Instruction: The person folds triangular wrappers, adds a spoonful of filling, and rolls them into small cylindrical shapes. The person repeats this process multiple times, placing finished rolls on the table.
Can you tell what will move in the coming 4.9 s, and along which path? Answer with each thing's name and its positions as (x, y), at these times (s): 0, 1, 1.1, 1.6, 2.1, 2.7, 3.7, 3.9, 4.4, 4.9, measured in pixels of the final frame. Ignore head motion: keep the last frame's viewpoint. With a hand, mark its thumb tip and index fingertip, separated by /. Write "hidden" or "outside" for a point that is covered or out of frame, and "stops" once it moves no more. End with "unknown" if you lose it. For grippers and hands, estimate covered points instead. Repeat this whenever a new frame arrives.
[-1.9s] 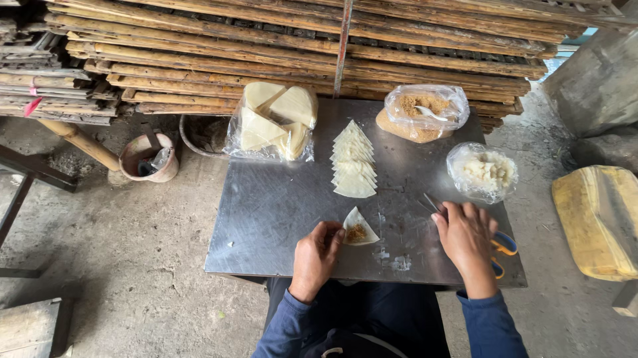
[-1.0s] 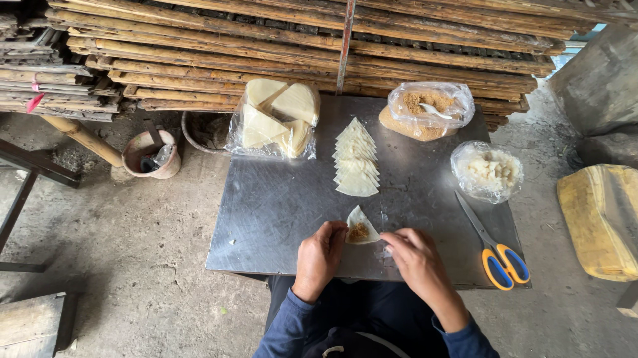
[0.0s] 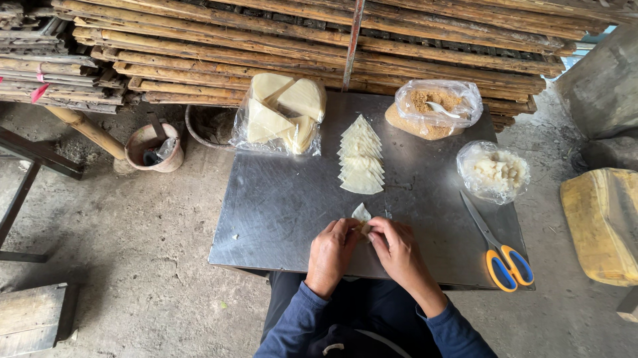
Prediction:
left hand: (356, 231)/(355, 223) (358, 237)/(360, 224) (360, 235)/(358, 224) (356, 229)/(357, 219) (355, 218)/(352, 213) (356, 228)/(354, 222) (355, 222)/(352, 213) (355, 219)/(353, 215) (353, 216)/(351, 213) (353, 214)/(350, 211)
right hand: (371, 235)/(371, 223) (366, 241)/(366, 231) (366, 244)/(367, 232) (368, 227)/(365, 220) (368, 223)/(366, 217) (363, 227)/(364, 221) (361, 226)/(363, 220) (361, 224)/(362, 218) stops

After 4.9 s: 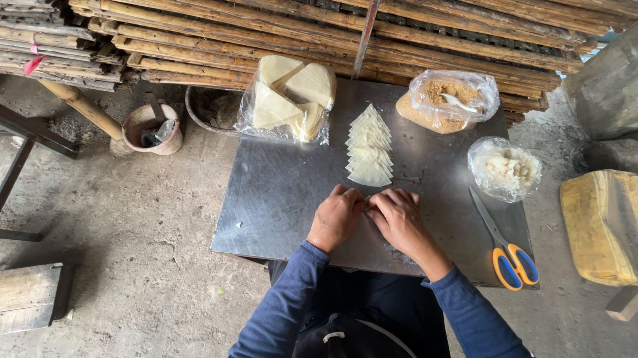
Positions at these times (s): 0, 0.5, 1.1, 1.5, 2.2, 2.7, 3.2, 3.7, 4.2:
triangular pastry wrapper: (367, 203) (367, 203) (365, 208) (365, 219) (368, 202) (369, 288) hidden hidden hidden
triangular pastry wrapper: (370, 176) (370, 176) (370, 176) (370, 176) (370, 176) (370, 176) (370, 176) (372, 169) (387, 164)
left hand: (363, 203)/(360, 200) (364, 203)/(362, 200) (353, 203)/(356, 194) (353, 202)/(355, 194) (351, 200)/(352, 193) (352, 181)/(346, 178) (359, 171)/(350, 169) (354, 171)/(350, 170) (362, 176)/(360, 171)
right hand: (369, 212)/(371, 203) (372, 209)/(373, 199) (377, 220)/(373, 198) (366, 249)/(370, 218) (371, 209)/(374, 200) (374, 290)/(377, 292) (375, 320)/(363, 301) (369, 185)/(368, 172) (399, 151)/(397, 152)

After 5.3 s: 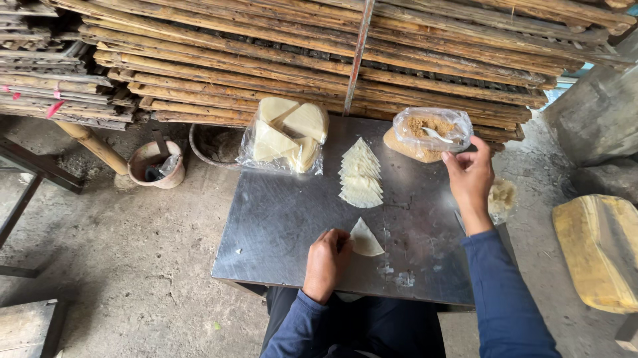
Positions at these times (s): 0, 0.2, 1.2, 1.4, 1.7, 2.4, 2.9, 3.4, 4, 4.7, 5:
white plastic spoon: (436, 135) (435, 137) (444, 136) (416, 175) (379, 233) (371, 239) (383, 224) (442, 131) stops
right hand: (445, 155)/(466, 139) (437, 144)/(443, 135) (469, 143)/(467, 142) (443, 182)/(440, 179) (403, 231)/(397, 230) (391, 249)/(389, 242) (411, 231)/(407, 225) (457, 138)/(458, 127) (379, 253)/(378, 246) (377, 238)/(371, 232) (368, 245)/(371, 233)

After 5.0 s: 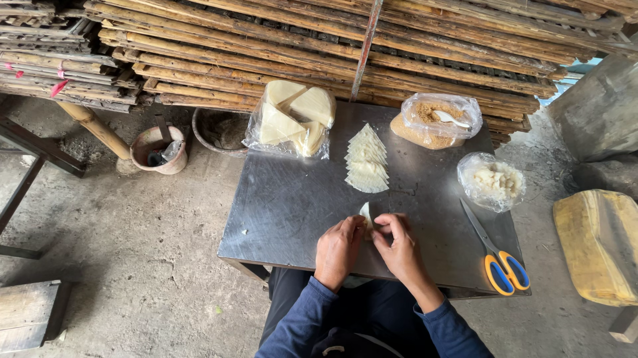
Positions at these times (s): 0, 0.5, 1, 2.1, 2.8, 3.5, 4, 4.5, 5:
left hand: (361, 228)/(360, 218) (360, 231)/(364, 223) (364, 233)/(365, 223) (368, 215)/(365, 211) (364, 222)/(361, 217) (364, 219)/(362, 214) (364, 216)/(363, 213) stops
right hand: (375, 232)/(379, 220) (374, 233)/(373, 224) (378, 235)/(374, 224) (377, 218)/(378, 214) (371, 228)/(375, 216) (371, 221)/(373, 216) stops

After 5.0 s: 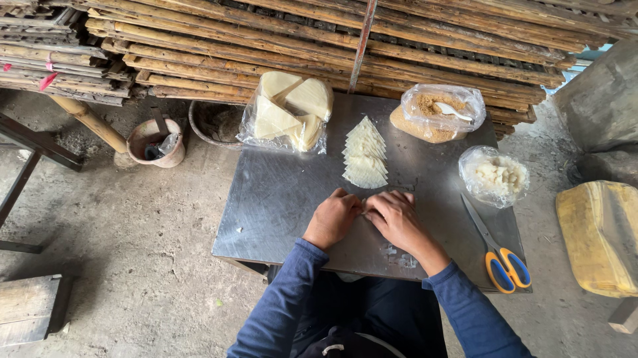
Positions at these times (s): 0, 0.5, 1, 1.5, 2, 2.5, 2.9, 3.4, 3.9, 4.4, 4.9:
triangular pastry wrapper: (363, 207) (362, 206) (361, 197) (364, 196) (381, 223) (364, 287) hidden hidden hidden hidden hidden
triangular pastry wrapper: (365, 179) (365, 179) (365, 179) (365, 179) (365, 179) (365, 179) (365, 179) (365, 179) (362, 171) (407, 160) (363, 206)
left hand: (360, 209)/(358, 205) (356, 203)/(356, 202) (346, 195)/(347, 190) (346, 195)/(347, 191) (347, 196)/(349, 189) (351, 195)/(352, 190) (350, 194)/(350, 189) (347, 175)/(344, 173) (346, 170)/(345, 168) (349, 177)/(349, 171) (349, 200)/(345, 198)
right hand: (367, 215)/(370, 209) (372, 213)/(366, 203) (363, 211)/(364, 186) (367, 203)/(365, 191) (392, 225)/(381, 212) (374, 283)/(363, 284) (376, 288)/(368, 292) (378, 202)/(377, 194) (364, 175)/(365, 171) (408, 153)/(407, 151) (357, 224)/(361, 213)

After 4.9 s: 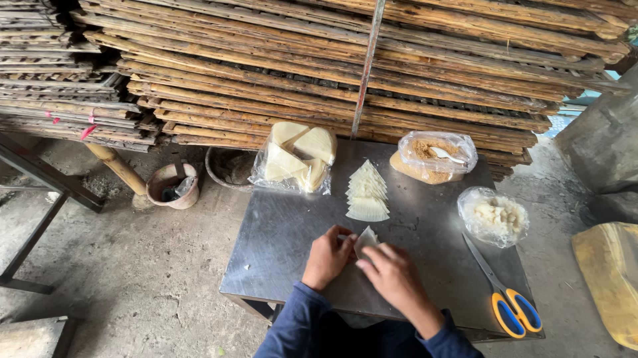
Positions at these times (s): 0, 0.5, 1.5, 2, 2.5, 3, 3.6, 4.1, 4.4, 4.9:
white plastic spoon: (446, 154) (446, 157) (450, 155) (446, 167) (384, 249) (378, 246) (408, 216) (439, 152) (445, 154) (445, 154)
left hand: (352, 237)/(349, 235) (355, 250)/(351, 247) (353, 252)/(353, 246) (353, 251)/(353, 244) (349, 248)/(347, 241) (347, 247)/(346, 240) (348, 247)/(347, 240) (356, 248)/(355, 241) (359, 249)/(358, 239) (361, 254)/(357, 241)
right hand: (360, 260)/(364, 250) (452, 168)/(461, 153) (467, 162)/(464, 158) (466, 180)/(464, 175) (407, 252)/(401, 247) (400, 253)/(396, 246) (438, 220)/(434, 214) (441, 175)/(445, 156) (389, 268)/(386, 257) (387, 256)/(385, 253)

